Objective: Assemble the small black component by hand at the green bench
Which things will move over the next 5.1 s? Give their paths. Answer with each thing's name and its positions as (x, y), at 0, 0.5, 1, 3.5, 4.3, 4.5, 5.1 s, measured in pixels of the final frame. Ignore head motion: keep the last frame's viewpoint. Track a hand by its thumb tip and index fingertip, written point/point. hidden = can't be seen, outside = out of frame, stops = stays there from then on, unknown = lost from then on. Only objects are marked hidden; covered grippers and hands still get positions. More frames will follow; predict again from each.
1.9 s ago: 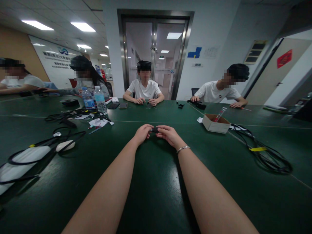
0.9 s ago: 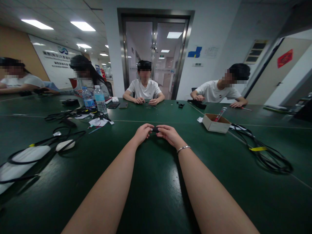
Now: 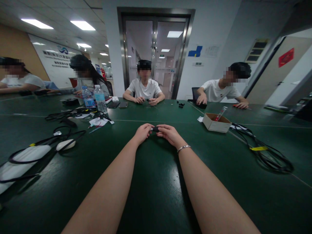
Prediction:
small black component: (156, 129) (155, 130) (155, 130) (149, 128) (149, 130) (147, 126) (153, 127)
left hand: (151, 127)/(154, 128) (150, 127)/(154, 128) (150, 127)/(153, 127) (151, 131)/(151, 131) (153, 132)/(152, 129) (149, 125)/(148, 125) (150, 125)/(148, 126)

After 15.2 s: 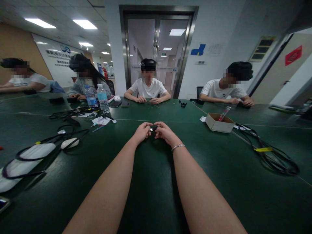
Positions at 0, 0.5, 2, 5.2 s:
right hand: (155, 128)/(155, 125) (154, 127)/(155, 126) (156, 129)/(155, 125) (152, 137)/(156, 135)

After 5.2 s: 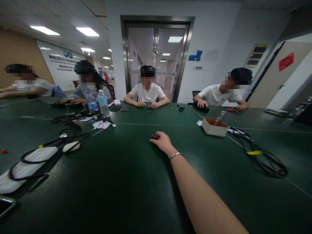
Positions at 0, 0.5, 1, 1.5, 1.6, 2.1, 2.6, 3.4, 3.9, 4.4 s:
right hand: (150, 140)/(154, 139) (150, 140)/(154, 138) (150, 138)/(153, 136) (153, 138)/(153, 135) (153, 139)/(152, 136) (156, 135)/(155, 131) stops

